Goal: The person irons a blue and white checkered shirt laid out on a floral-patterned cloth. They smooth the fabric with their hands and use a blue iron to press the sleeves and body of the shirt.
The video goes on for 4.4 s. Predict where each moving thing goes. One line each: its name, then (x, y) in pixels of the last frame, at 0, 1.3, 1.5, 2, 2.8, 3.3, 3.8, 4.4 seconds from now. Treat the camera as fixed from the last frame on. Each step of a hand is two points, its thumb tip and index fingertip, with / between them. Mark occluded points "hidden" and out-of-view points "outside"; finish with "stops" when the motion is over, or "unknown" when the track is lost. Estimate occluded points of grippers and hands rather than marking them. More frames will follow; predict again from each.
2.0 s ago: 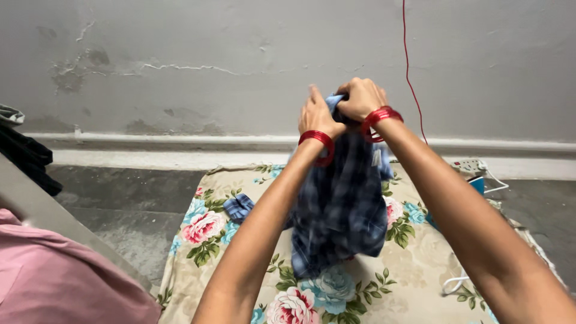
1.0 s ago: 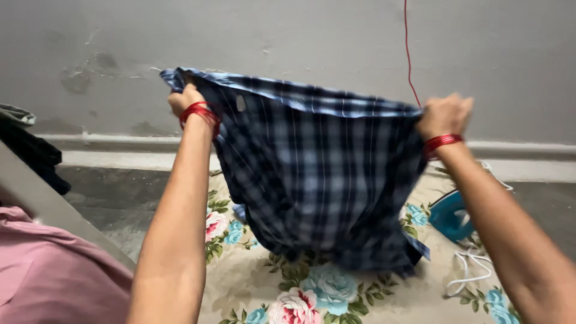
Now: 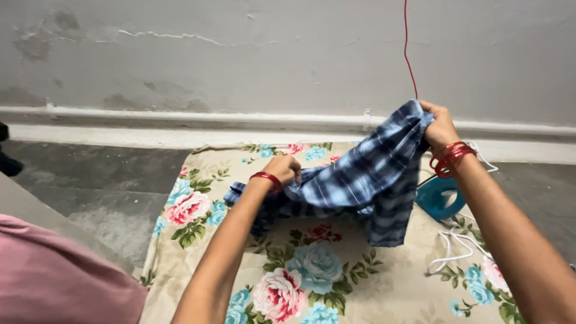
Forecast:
blue checkered shirt: (351, 180) (377, 34) (386, 75) (332, 174) (338, 210) (337, 209) (341, 213) (333, 206)
left hand: (291, 177)/(297, 178) (285, 48)/(272, 12) (267, 88)/(264, 53) (254, 198)/(260, 194) (219, 272)/(225, 267) (241, 270)/(248, 257) (239, 296)/(253, 289) (304, 230)/(297, 212)
right hand: (412, 116)/(408, 110) (461, 29)/outside (492, 86)/(519, 47) (420, 216)/(411, 204) (457, 303)/(442, 288) (447, 305)/(439, 286) outside/(428, 318) (360, 241)/(362, 226)

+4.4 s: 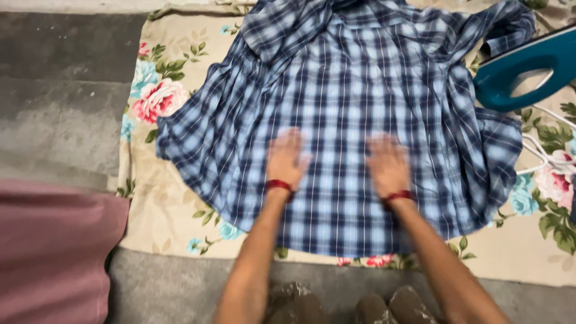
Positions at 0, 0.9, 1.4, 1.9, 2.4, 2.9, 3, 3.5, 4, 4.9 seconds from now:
blue checkered shirt: (340, 121) (341, 130) (337, 127) (336, 117) (334, 113) (333, 114) (332, 117) (326, 120) (322, 116) (336, 125)
left hand: (303, 154)/(294, 132) (306, 86)/(298, 68) (313, 59)/(307, 42) (287, 40)/(282, 51) (299, 40)/(294, 39) (309, 55)/(309, 36) (307, 55)/(309, 35) (294, 46)/(283, 25) (277, 29)/(261, 16) (304, 93)/(294, 76)
right hand: (373, 163)/(375, 143) (358, 92)/(365, 73) (352, 66)/(357, 46) (364, 40)/(364, 24) (358, 31)/(360, 14) (324, 9)/outside (319, 30)/(321, 15) (317, 52)/(318, 38) (318, 49)/(317, 32) (345, 96)/(353, 80)

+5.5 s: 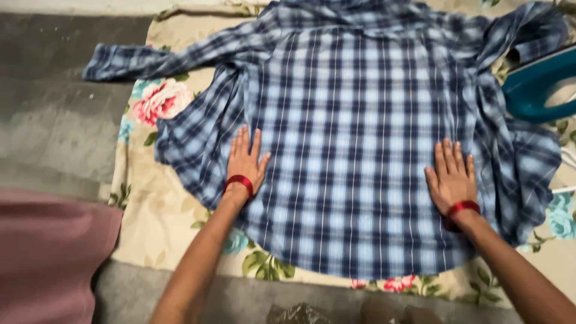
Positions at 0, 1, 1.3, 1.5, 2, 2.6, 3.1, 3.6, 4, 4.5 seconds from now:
blue iron with white cord: (542, 88) (542, 88) (542, 88) (542, 88) (542, 88) (542, 88) (542, 88) (542, 88) outside (469, 134)
left hand: (267, 154)/(254, 130) (212, 223)/(219, 216) (220, 249)/(223, 237) (267, 219)/(265, 207) (292, 289)/(325, 231) (325, 146)/(317, 120) (325, 147)/(318, 122) (332, 145)/(322, 121) (367, 154)/(361, 127) (366, 160)/(360, 134)
right hand: (430, 169)/(441, 145) (456, 266)/(442, 247) (465, 285)/(446, 266) (440, 249)/(434, 230) (379, 283)/(352, 263) (445, 144)/(457, 120) (383, 138)/(385, 115) (528, 112)/(556, 113) outside (480, 98)/(506, 104)

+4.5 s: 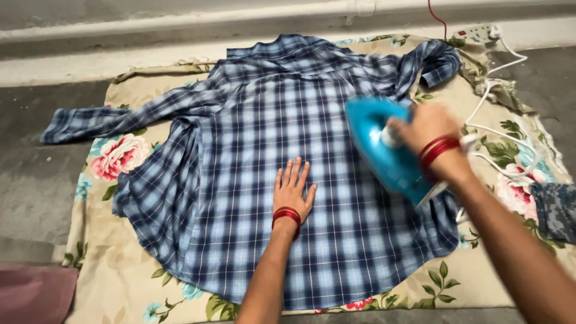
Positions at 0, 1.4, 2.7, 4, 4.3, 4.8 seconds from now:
blue iron with white cord: (392, 151) (367, 143) (337, 65) stops
left hand: (315, 184)/(307, 161) (317, 180)/(306, 158) (435, 108)/(435, 81) (426, 97)/(420, 71) (428, 99)/(423, 70) (416, 123)/(410, 94)
right hand: (391, 121)/(412, 124) (362, 116)/(377, 129) (431, 127)/(439, 114) (442, 61)/(462, 27) (438, 114)/(449, 76) (426, 124)/(450, 91)

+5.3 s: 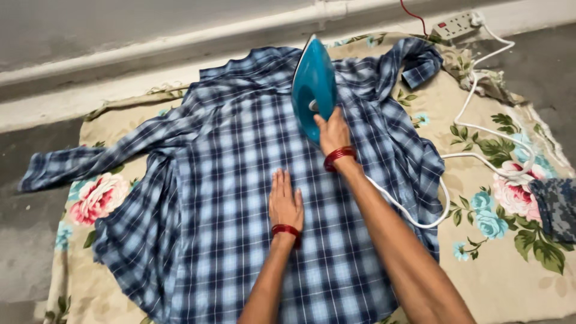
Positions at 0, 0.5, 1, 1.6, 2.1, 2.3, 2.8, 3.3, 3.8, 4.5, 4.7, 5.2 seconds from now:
blue iron with white cord: (314, 88) (331, 188) (325, 120) (352, 139) (344, 131) (363, 182) (345, 118) (331, 195) (301, 108) (290, 147) (282, 113) (271, 172)
left hand: (299, 188)/(287, 170) (295, 191)/(286, 171) (292, 191)/(284, 171) (291, 190)/(281, 170) (291, 192)/(283, 172) (292, 191)/(281, 171) (291, 189)/(282, 169) (290, 193)/(283, 170) (268, 176)/(257, 155) (254, 180)/(245, 164) stops
right hand: (316, 115)/(331, 109) (330, 160)/(345, 165) (323, 93)/(337, 94) (353, 112)/(373, 113) (347, 105)/(364, 105) (365, 150)/(385, 155) (347, 93)/(363, 95) (333, 168)/(351, 170) (299, 85)/(314, 83) (289, 122)/(307, 123) (279, 91)/(295, 90) (272, 148)/(289, 146)

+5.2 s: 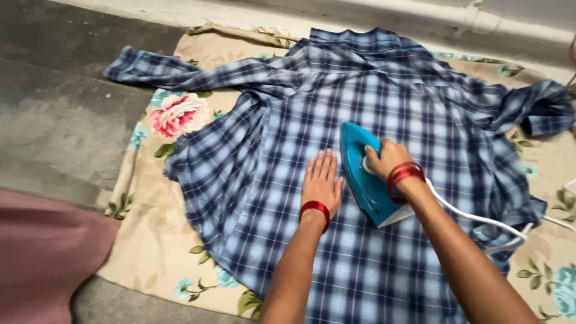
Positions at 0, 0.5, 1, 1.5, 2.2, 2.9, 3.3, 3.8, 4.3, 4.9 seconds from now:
blue iron with white cord: (369, 176) (361, 112) (336, 180) (327, 116) (305, 144) (288, 223) (288, 162) (292, 258) (291, 236) (275, 244)
left hand: (340, 175)/(333, 153) (298, 169)/(284, 143) (295, 190)/(286, 159) (287, 189)/(281, 159) (274, 180)/(269, 156) (252, 193)/(253, 172) (242, 193)/(245, 171) (221, 215)/(221, 192) (216, 227)/(218, 201) (211, 237)/(208, 218)
right hand: (368, 146)/(383, 149) (357, 84)/(372, 88) (334, 154)/(348, 157) (324, 89)/(339, 95) (303, 116)/(315, 125) (284, 203)/(300, 205) (286, 140)/(298, 147) (289, 252)/(306, 244) (288, 221)/(304, 219) (269, 233)/(287, 226)

